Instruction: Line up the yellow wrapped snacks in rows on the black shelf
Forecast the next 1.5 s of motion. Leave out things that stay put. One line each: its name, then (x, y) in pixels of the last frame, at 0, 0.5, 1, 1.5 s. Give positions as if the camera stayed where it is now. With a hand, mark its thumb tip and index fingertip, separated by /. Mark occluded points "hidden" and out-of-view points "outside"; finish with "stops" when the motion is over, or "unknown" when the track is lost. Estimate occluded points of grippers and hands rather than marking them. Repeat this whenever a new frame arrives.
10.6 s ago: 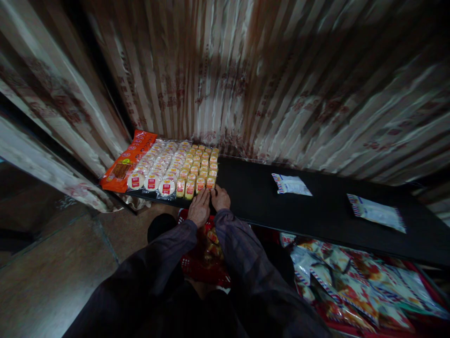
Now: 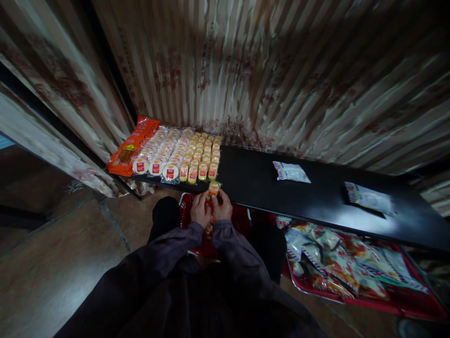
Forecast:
yellow wrapped snack: (214, 189) (214, 178) stops
left hand: (206, 206)/(209, 192) (206, 195)/(209, 180) (207, 191)/(210, 179) (208, 188)/(212, 180)
right hand: (214, 196)/(217, 190) (215, 183)/(216, 178) stops

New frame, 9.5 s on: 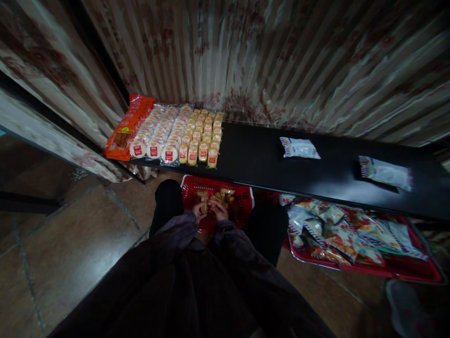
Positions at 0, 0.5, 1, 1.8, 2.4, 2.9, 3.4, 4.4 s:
yellow wrapped snack: (204, 207) (203, 208) (211, 198) (211, 185) (207, 168) (204, 159) (204, 156) (204, 151)
left hand: (204, 200)/(208, 202) (204, 202)/(208, 204) (209, 198)/(209, 197) (208, 192)/(208, 183) (202, 177)/(202, 169) (199, 172)/(200, 162) (199, 172)/(202, 160) (203, 168)/(207, 158)

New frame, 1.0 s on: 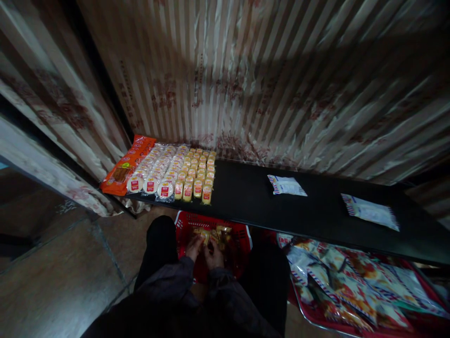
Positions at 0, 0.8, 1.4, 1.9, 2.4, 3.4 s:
yellow wrapped snack: (205, 237) (205, 222) (201, 204) (198, 195) (198, 192) (198, 187)
left hand: (203, 237)/(203, 235) (201, 231)/(202, 220) (195, 214)/(195, 205) (193, 208)/(194, 198) (193, 208)/(195, 196) (197, 204)/(200, 194)
right hand: (204, 244)/(205, 239) (205, 232)/(210, 221) (202, 213)/(205, 203) (200, 203)/(202, 198) (201, 201)/(202, 199) (206, 192)/(212, 184)

